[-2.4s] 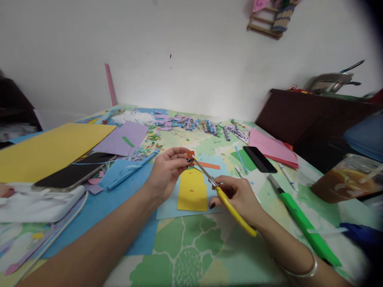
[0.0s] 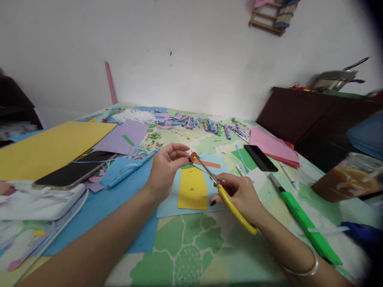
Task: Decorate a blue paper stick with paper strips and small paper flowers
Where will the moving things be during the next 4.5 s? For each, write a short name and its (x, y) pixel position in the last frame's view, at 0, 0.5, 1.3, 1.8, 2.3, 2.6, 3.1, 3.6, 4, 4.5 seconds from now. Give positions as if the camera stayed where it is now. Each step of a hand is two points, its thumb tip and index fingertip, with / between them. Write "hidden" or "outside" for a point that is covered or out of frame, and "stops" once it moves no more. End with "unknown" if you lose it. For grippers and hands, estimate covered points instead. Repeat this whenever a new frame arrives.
scissors with yellow and red handles: (220, 187) (220, 188) (227, 175) (224, 175) (220, 179) (252, 185) stops
small orange paper cutout: (194, 157) (191, 157) (196, 160) (201, 176) (202, 177) (203, 174) (206, 174) (208, 176) (207, 177) (205, 177)
left hand: (193, 158)/(189, 149) (190, 158)/(187, 149) (196, 162)/(190, 153) (203, 177)/(198, 170) (202, 178)/(199, 171) (203, 177)/(198, 170) (207, 177)/(202, 168) (207, 178)/(203, 168) (207, 179)/(205, 168) (210, 185)/(206, 171)
right hand: (206, 198)/(217, 192) (207, 196)/(217, 193) (227, 180)/(226, 177) (228, 182)/(229, 171) (226, 182)/(224, 181) (209, 172)/(205, 172) (207, 173)/(206, 174) (211, 178)/(210, 174) (211, 178)/(210, 174) (207, 177)/(207, 177)

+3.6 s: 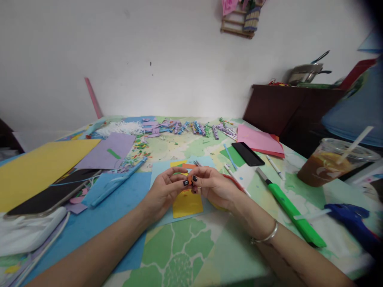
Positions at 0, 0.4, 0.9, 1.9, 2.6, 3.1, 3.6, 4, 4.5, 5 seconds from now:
small orange paper cutout: (190, 180) (190, 181) (188, 181) (187, 180) (160, 180) hidden hidden hidden hidden hidden
small yellow paper sheet: (188, 201) (188, 201) (188, 201) (188, 201) (188, 201) (188, 201) (187, 193) (187, 198) (197, 168) (188, 184)
left hand: (189, 182)/(187, 172) (190, 183)/(188, 172) (193, 189)/(189, 175) (188, 180)/(185, 173) (158, 179)/(159, 178) (177, 183)/(175, 176) (176, 180)/(178, 180) (175, 177)/(178, 170) (164, 168)/(171, 163) (187, 189)/(190, 170)
right hand: (192, 182)/(192, 178) (192, 181)/(192, 177) (191, 181)/(191, 181) (192, 175)/(192, 177) (195, 206)/(189, 192) (199, 205)/(191, 186) (201, 185)/(194, 181) (198, 183)/(194, 176) (222, 163)/(219, 150) (205, 173)/(202, 166)

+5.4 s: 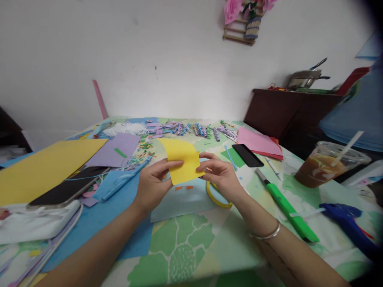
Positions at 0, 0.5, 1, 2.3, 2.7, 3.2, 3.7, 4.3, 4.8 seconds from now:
small yellow paper sheet: (183, 160) (188, 160) (189, 164) (190, 166) (189, 167) (192, 169) (185, 165) (190, 170) (191, 170)
left hand: (185, 176)/(184, 164) (186, 175)/(183, 168) (184, 173)/(179, 169) (184, 172)/(176, 175) (184, 171)/(172, 174) (188, 177)/(175, 175) (181, 170)/(166, 169) (191, 179)/(177, 160) (189, 180)/(177, 162)
right hand: (200, 176)/(200, 170) (201, 172)/(203, 167) (200, 172)/(205, 170) (199, 170)/(206, 171) (200, 170)/(210, 171) (193, 181)/(203, 158) (206, 174)/(210, 155) (194, 180)/(202, 159) (194, 181)/(200, 161)

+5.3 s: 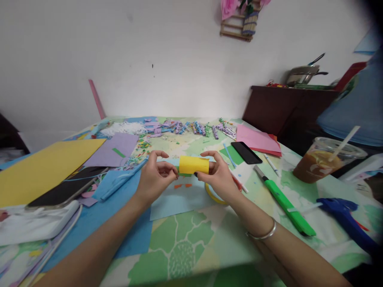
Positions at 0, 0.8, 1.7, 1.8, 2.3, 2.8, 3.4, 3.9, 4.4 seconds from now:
small yellow paper sheet: (194, 165) (186, 167) (180, 193) (180, 193) (180, 193) (179, 201) (179, 199) stops
green utility knife: (283, 201) (283, 201) (281, 198) (285, 206) (263, 262) (241, 248) (231, 220) (236, 228) (236, 229)
left hand: (180, 172)/(168, 159) (187, 176)/(176, 153) (174, 211)/(174, 205) (174, 210)/(175, 204) (169, 214)/(174, 211) (169, 221)/(182, 213) (169, 217)/(186, 221) (171, 217)/(193, 222) (167, 213)/(193, 219)
right hand: (197, 175)/(202, 157) (203, 174)/(204, 157) (294, 216)/(296, 201) (302, 220)/(297, 203) outside/(269, 268) (262, 279)/(252, 254) (252, 237)/(240, 223) (259, 242)/(244, 225) (257, 244)/(243, 227)

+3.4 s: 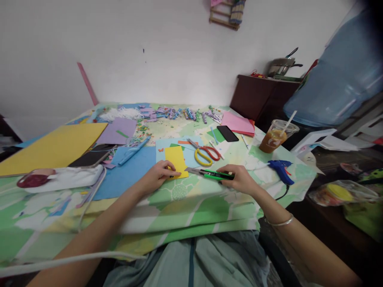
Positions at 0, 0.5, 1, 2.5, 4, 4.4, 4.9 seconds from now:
green utility knife: (211, 174) (214, 178) (214, 178) (207, 183) (203, 185) (207, 183) (198, 184)
left hand: (170, 173)/(181, 175) (171, 174)/(186, 176) (168, 172)/(186, 175) (169, 172)/(186, 175) (167, 172)/(186, 173) (168, 174)/(188, 168) (163, 173)/(184, 174)
right hand: (222, 180)/(216, 174) (226, 182)/(218, 174) (225, 183)/(218, 176) (218, 188)/(212, 181) (215, 189)/(208, 182) (218, 188)/(212, 180) (210, 188)/(203, 180)

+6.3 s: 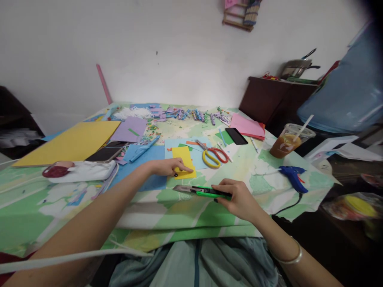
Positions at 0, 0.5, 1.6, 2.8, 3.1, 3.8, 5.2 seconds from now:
small yellow paper sheet: (183, 161) (185, 161) (178, 153) (186, 152) stops
green utility knife: (205, 191) (248, 156) (244, 156) stops
narrow yellow paper strip: hidden hidden (196, 170) (191, 140) (189, 137) (189, 138) (189, 141)
left hand: (173, 174)/(192, 172) (183, 177)/(184, 173) (193, 172)/(196, 172) (190, 146)/(190, 140) (189, 146)/(188, 145) (189, 146)/(186, 146) (190, 147)/(185, 141)
right hand: (219, 196)/(210, 189) (252, 164)/(250, 156) (186, 153)/(185, 147) (193, 144)/(192, 142) (191, 144)/(193, 143) (190, 145)/(194, 144) (191, 146)/(192, 147)

